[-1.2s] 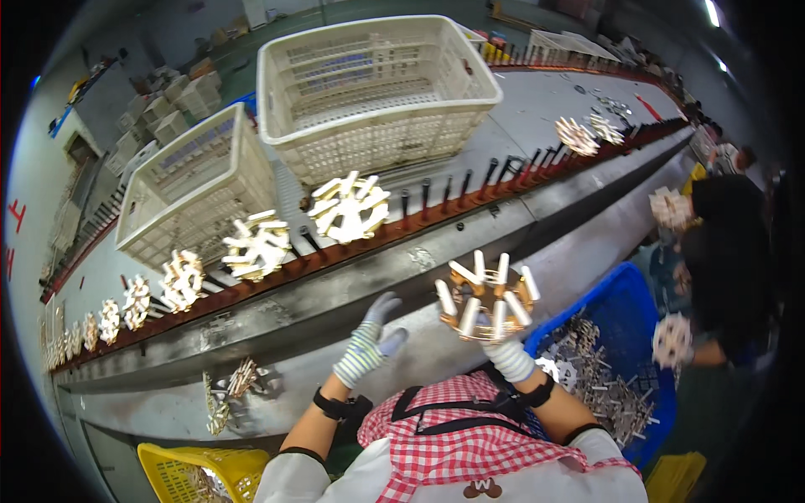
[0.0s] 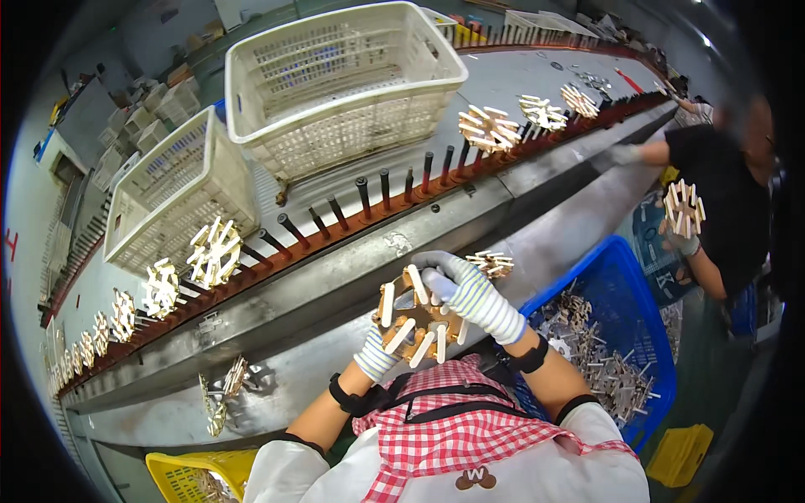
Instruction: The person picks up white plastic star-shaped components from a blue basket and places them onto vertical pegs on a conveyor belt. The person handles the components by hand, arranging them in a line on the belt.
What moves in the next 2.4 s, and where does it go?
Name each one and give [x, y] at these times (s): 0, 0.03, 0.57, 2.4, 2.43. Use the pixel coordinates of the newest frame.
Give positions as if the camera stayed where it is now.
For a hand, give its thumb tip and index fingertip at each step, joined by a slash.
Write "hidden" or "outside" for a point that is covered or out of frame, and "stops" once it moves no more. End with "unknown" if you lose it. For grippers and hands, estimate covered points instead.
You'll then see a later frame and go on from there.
copper-toned star component with white prongs: [421, 317] [421, 316] [359, 241] [273, 222] [273, 222]
copper-toned star component with white prongs: [491, 265] [491, 265] [491, 265] [394, 169] [389, 169]
left hand: [390, 303]/[419, 299] [394, 303]/[421, 298] [366, 265]/[356, 246] [302, 272]/[293, 261] [306, 283]/[294, 271]
right hand: [429, 278]/[420, 263] [432, 277]/[422, 261] [482, 255]/[482, 227] [384, 203]/[385, 194] [384, 203]/[386, 196]

